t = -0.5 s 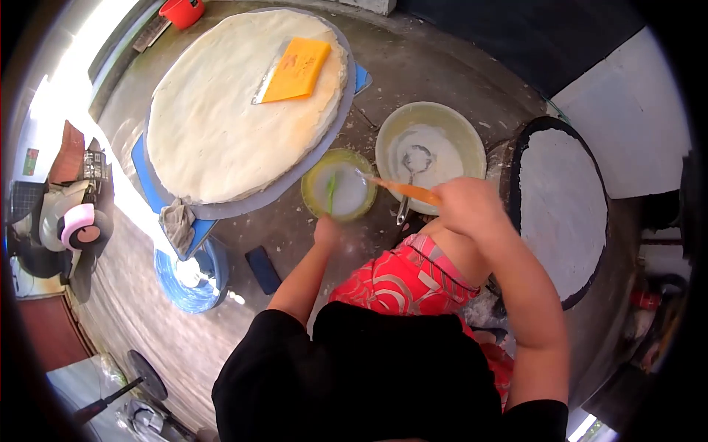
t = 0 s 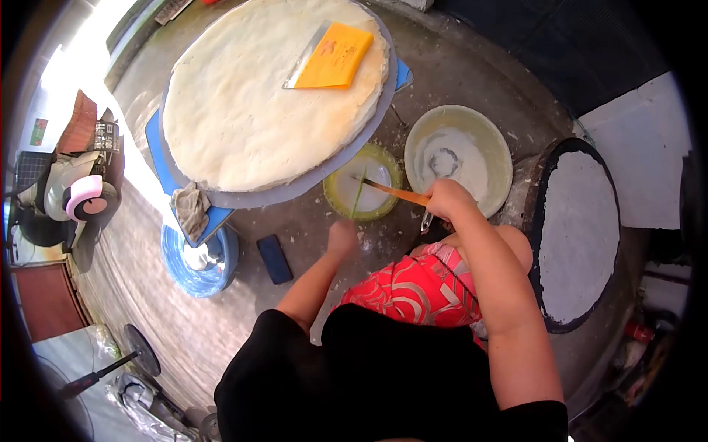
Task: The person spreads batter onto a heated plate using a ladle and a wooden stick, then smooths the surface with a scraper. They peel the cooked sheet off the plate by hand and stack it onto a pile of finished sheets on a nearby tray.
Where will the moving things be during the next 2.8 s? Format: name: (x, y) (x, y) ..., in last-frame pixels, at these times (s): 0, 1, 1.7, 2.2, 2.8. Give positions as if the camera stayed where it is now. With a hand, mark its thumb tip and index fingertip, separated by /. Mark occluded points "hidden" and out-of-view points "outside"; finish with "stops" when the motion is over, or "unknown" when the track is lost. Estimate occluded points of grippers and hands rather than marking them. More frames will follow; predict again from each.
orange plastic scraper: (331, 56) (331, 56) (341, 53) (483, 108) (589, 326)
wooden spreading stick: (403, 194) (472, 160) (496, 195) (530, 218) (530, 218)
left hand: (353, 222)/(352, 225) (376, 221)/(371, 200) (331, 90)/(331, 81) (454, 123)/(471, 109) (531, 258)/(553, 240)
right hand: (435, 208)/(430, 201) (507, 194)/(502, 172) (484, 249)/(485, 235) (560, 267)/(579, 255) (587, 333)/(593, 336)

